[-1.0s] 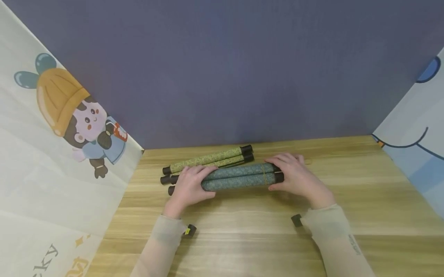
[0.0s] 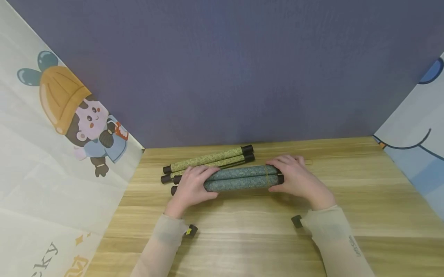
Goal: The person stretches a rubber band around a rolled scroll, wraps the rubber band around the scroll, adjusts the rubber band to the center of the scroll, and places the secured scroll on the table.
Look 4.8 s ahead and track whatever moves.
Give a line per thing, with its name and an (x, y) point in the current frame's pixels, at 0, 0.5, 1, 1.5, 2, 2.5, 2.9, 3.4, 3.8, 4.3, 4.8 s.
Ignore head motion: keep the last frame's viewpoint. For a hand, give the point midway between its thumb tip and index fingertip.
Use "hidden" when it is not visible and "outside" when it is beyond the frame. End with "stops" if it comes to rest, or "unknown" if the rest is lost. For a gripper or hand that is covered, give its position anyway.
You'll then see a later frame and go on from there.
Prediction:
blue patterned rolled scroll: (232, 179) (234, 179) (237, 174) (237, 174) (237, 175) (238, 172) (237, 175) (233, 178) (233, 178) (234, 178) (241, 165)
yellow rubber band: (267, 176) (269, 176) (272, 170) (270, 169) (269, 170) (268, 167) (267, 171) (264, 175) (263, 175) (265, 175) (270, 160)
left hand: (220, 182) (223, 182) (227, 177) (227, 177) (227, 178) (228, 175) (226, 178) (222, 182) (222, 181) (224, 181) (232, 171)
right hand: (270, 177) (271, 177) (271, 171) (267, 171) (262, 171) (268, 167) (268, 172) (267, 176) (269, 175) (269, 176) (273, 160)

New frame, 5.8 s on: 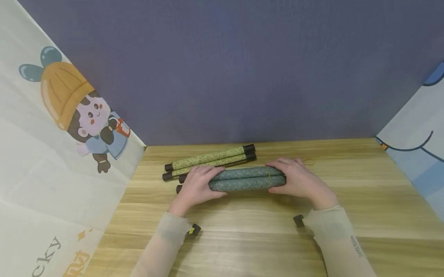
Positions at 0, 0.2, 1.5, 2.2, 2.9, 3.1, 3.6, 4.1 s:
right hand: (270, 178) (270, 178) (268, 178) (257, 181) (259, 181) (260, 179) (263, 178) (268, 175)

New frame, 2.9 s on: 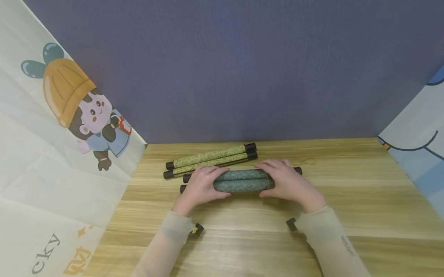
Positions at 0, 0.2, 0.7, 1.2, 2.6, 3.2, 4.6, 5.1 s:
right hand: (260, 181) (261, 180) (265, 178) (269, 176) (268, 176) (253, 184) (270, 176) (270, 177)

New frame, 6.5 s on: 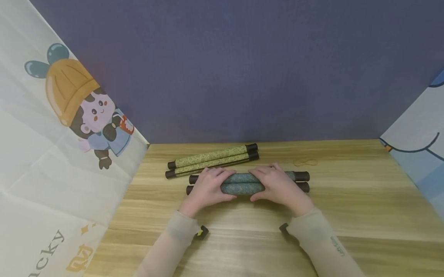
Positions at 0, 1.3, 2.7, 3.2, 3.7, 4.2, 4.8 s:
blue patterned rolled scroll: (248, 183) (241, 190) (244, 189) (245, 190) (246, 191) (246, 192) (253, 190)
left hand: (238, 186) (229, 192) (232, 192) (234, 192) (235, 194) (234, 194) (228, 190)
right hand: (252, 186) (258, 192) (259, 191) (251, 192) (247, 195) (250, 195) (257, 192)

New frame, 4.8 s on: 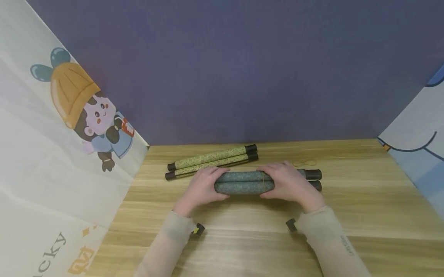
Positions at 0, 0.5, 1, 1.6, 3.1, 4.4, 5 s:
right hand: (261, 184) (261, 183) (260, 183) (263, 182) (250, 186) (257, 183) (259, 182)

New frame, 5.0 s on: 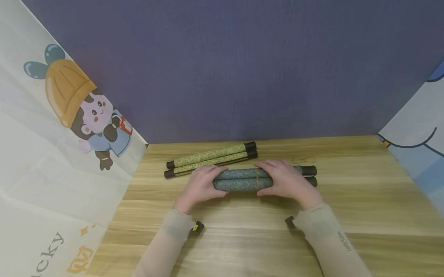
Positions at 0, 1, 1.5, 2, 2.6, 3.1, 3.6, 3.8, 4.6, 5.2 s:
blue patterned rolled scroll: (253, 179) (251, 184) (251, 184) (258, 187) (255, 186) (254, 187) (253, 184) (251, 182) (250, 185) (246, 193)
yellow rubber band: (257, 178) (255, 184) (256, 184) (258, 188) (252, 186) (252, 187) (251, 184) (250, 182) (246, 185) (243, 193)
left hand: (229, 182) (227, 186) (228, 186) (233, 189) (232, 188) (231, 189) (231, 186) (231, 185) (226, 188) (221, 194)
right hand: (259, 180) (256, 186) (256, 186) (251, 189) (249, 188) (249, 188) (255, 185) (262, 184) (282, 185) (279, 196)

